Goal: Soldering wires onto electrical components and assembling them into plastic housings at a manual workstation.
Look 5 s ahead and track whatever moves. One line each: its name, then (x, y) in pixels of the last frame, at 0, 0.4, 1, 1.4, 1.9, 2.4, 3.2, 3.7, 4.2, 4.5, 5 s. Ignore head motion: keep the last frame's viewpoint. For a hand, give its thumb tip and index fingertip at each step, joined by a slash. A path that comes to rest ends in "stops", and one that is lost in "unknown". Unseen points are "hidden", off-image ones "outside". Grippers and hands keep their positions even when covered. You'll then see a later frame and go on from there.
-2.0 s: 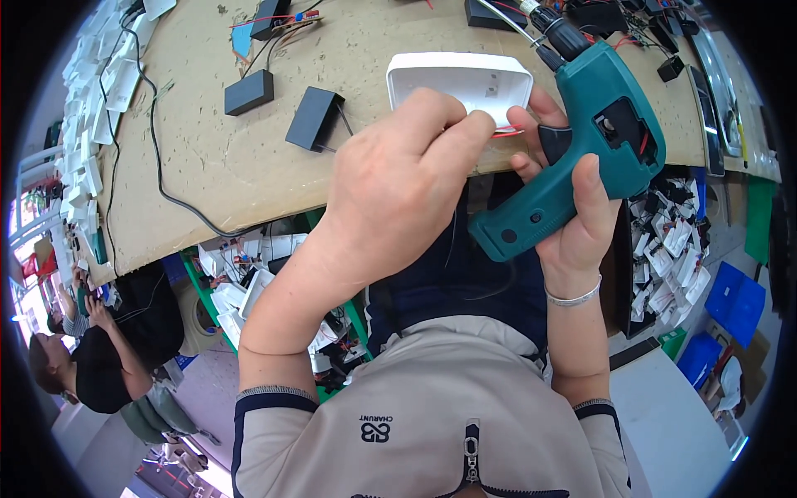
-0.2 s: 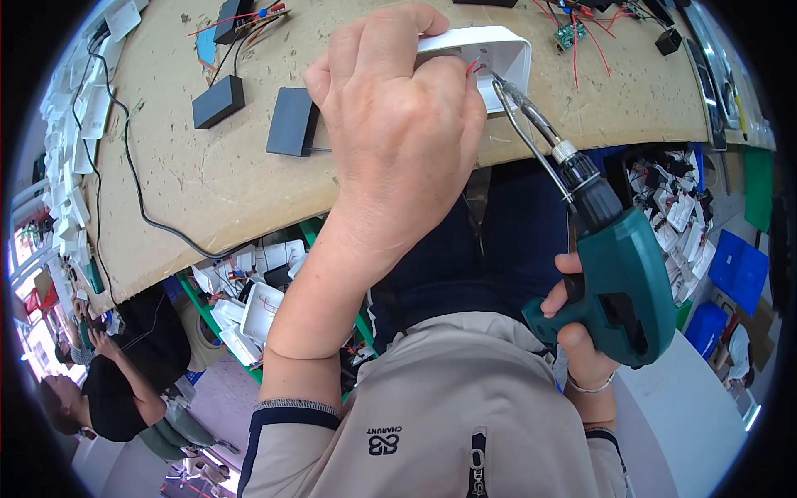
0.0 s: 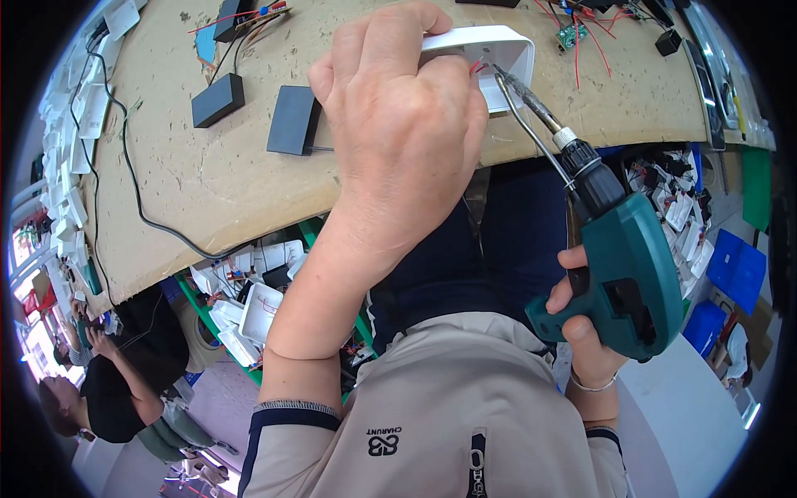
teal soldering gun: (620, 264) (622, 256) (624, 255) (626, 254) (627, 258) (627, 252) (628, 255) (631, 269) (662, 312) stops
white plastic housing: (473, 66) (472, 65) (474, 67) (474, 66) (474, 67) (474, 66) (474, 66) (474, 66) (461, 66) (452, 67) (452, 67)
left hand: (470, 95)/(472, 72) (474, 92)/(476, 69) (469, 94)/(472, 68) (476, 93)/(480, 66) (470, 94)/(475, 64) (474, 92)/(483, 63) (469, 92)/(479, 59) (472, 89)/(482, 56) unknown
right hand: (575, 321)/(588, 242) (569, 316)/(595, 234) (565, 313)/(591, 246) (567, 313)/(590, 250) (574, 320)/(600, 238) (572, 314)/(597, 241) (572, 317)/(600, 237) (578, 331)/(601, 245) (604, 369)/(626, 276) (611, 365)/(640, 270) (605, 369)/(631, 266)

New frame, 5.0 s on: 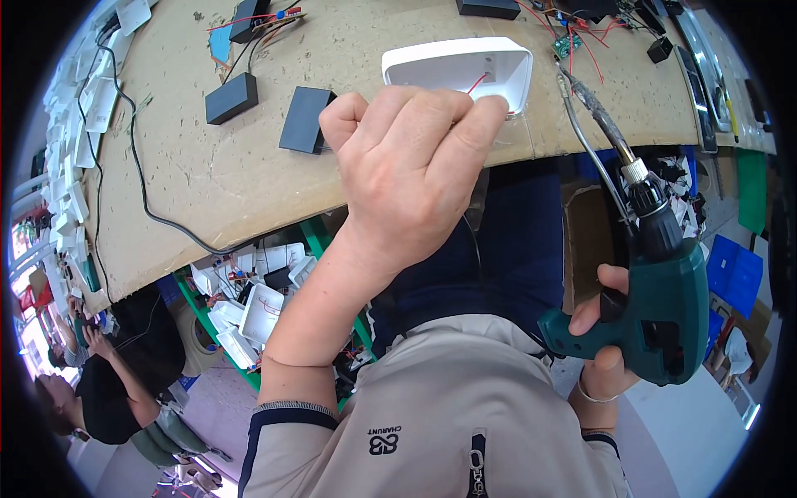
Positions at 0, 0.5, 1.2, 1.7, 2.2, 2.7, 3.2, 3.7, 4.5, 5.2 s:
teal soldering gun: (658, 299) (641, 293) (625, 259) (629, 242) (625, 237) (626, 237) (627, 238) (624, 237) (632, 283) (668, 286)
white plastic housing: (457, 73) (471, 72) (482, 73) (484, 71) (484, 71) (485, 72) (486, 70) (487, 71) (479, 67) (468, 91)
left hand: (468, 134)/(484, 115) (469, 98)/(470, 90) (478, 80)/(479, 70) (476, 84)/(479, 74) (478, 85)/(479, 74) (479, 82)/(481, 70) (470, 67)/(477, 67) (480, 65)/(489, 60) (503, 48)/(499, 44) (449, 151)/(421, 49)
right hand: (605, 356)/(626, 260) (578, 352)/(609, 263) (578, 314)/(590, 240) (569, 302)/(591, 237) (569, 297)/(588, 236) (564, 297)/(584, 248) (573, 297)/(594, 226) (571, 298)/(590, 227) (587, 336)/(586, 265) (624, 335)/(643, 253)

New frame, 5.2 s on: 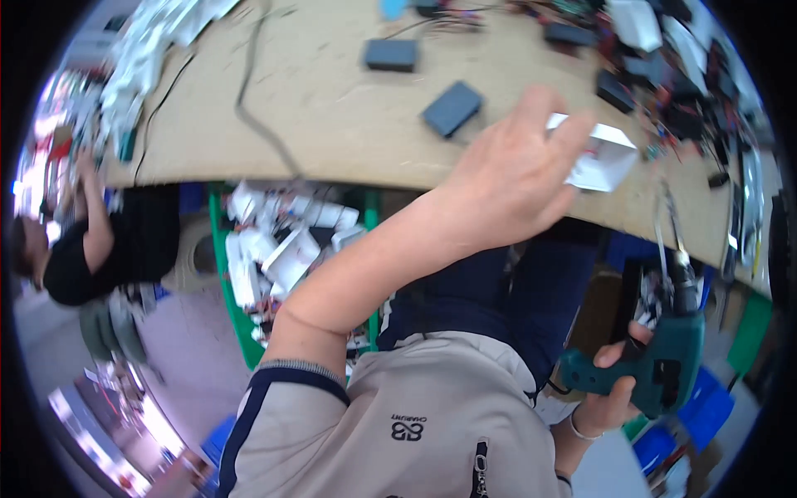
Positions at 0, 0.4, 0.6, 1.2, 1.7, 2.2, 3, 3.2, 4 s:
teal soldering gun: (666, 355) (691, 337) (683, 328) (684, 337) (683, 334) (693, 325) (694, 317) (692, 322) (688, 337)
white plastic housing: (590, 153) (221, 174) (228, 210) (238, 175) (244, 196) hidden hidden hidden hidden
black module with red wires: (452, 108) (238, 242) (225, 269) hidden hidden hidden hidden hidden hidden
white plastic housing: (635, 22) (635, 22) (635, 22) (635, 22) (635, 22) (635, 22) outside (571, 144) (560, 141)
left hand: (552, 189)/(575, 107) (211, 243)/(212, 141) (233, 231)/(214, 197) (255, 192)/(229, 164) (244, 227)/(228, 193) (324, 23)/(335, 17) outside (568, 124)/(594, 112) (432, 41)/(449, 36)
right hand: (625, 381)/(653, 326) (666, 373)/(666, 309) (664, 367)/(673, 306) (659, 375)/(677, 313) (659, 368)/(675, 309) (667, 360)/(683, 298) (673, 343)/(685, 291) (671, 351)/(684, 295) (666, 365)/(683, 309)

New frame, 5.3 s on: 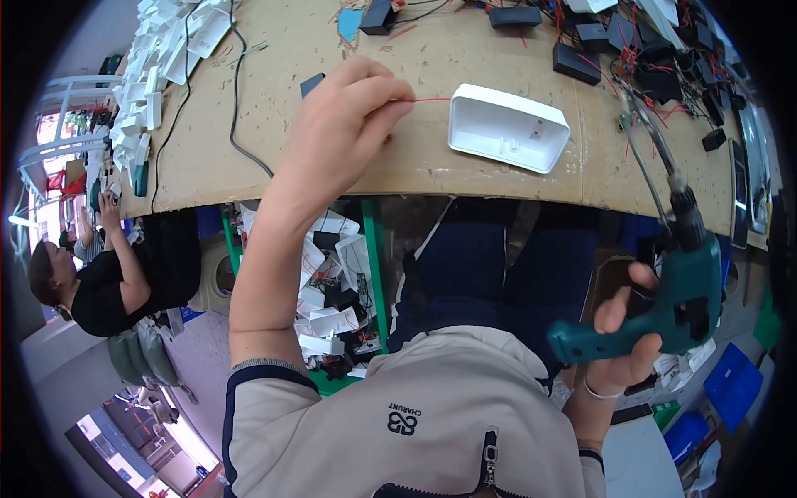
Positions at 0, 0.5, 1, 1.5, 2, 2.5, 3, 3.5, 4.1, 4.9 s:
teal soldering gun: (681, 289) (633, 186) (628, 190) (649, 227) (660, 221) (656, 226) (613, 345) (611, 319) (614, 299) (620, 296)
white plastic housing: (508, 128) (508, 128) (508, 128) (508, 128) (508, 128) (526, 124) (536, 123) (538, 122) stops
black module with red wires: (314, 85) (379, 170) (381, 168) (387, 172) (359, 158) (366, 166) (377, 165) stops
left hand: (400, 108)/(399, 102) (500, 182)/(512, 175) (509, 168)/(515, 164) (519, 200)/(521, 198) (489, 172)/(496, 167) (508, 149)/(516, 145) (537, 152)/(543, 135) (534, 152)/(540, 136) (531, 153)/(536, 138) (528, 149)/(534, 134)
right hand: (654, 340)/(659, 258) (627, 221)/(614, 151) (613, 224)/(613, 154) (553, 225)/(607, 171) (593, 228)/(647, 172) (610, 233)/(641, 183) (552, 362)/(589, 314) (550, 342)/(587, 295) (552, 329)/(581, 290) (561, 329)/(589, 293)

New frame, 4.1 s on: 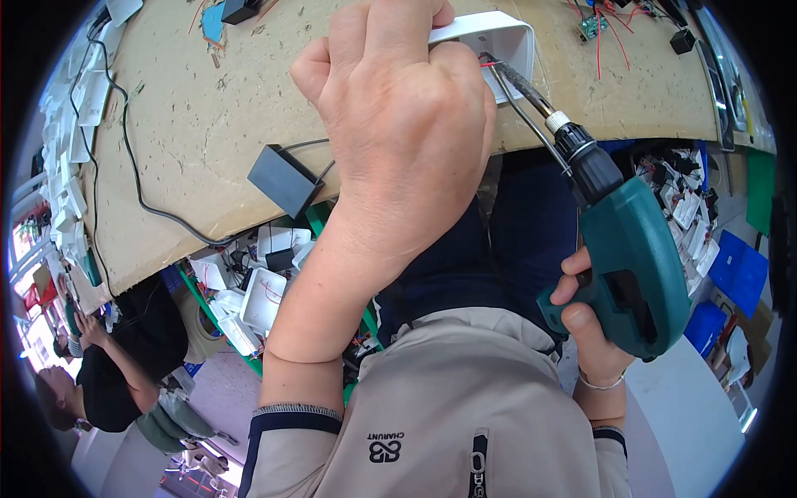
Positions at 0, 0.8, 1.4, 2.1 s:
teal soldering gun: (625, 256) (631, 253) (638, 260) (657, 313)
left hand: (477, 98)/(480, 76) (473, 94)/(475, 71) (478, 87)/(480, 65) (458, 93)/(460, 68)
right hand: (558, 308)/(583, 253) (570, 310)/(591, 253) (581, 314)/(605, 238) (597, 365)/(617, 276)

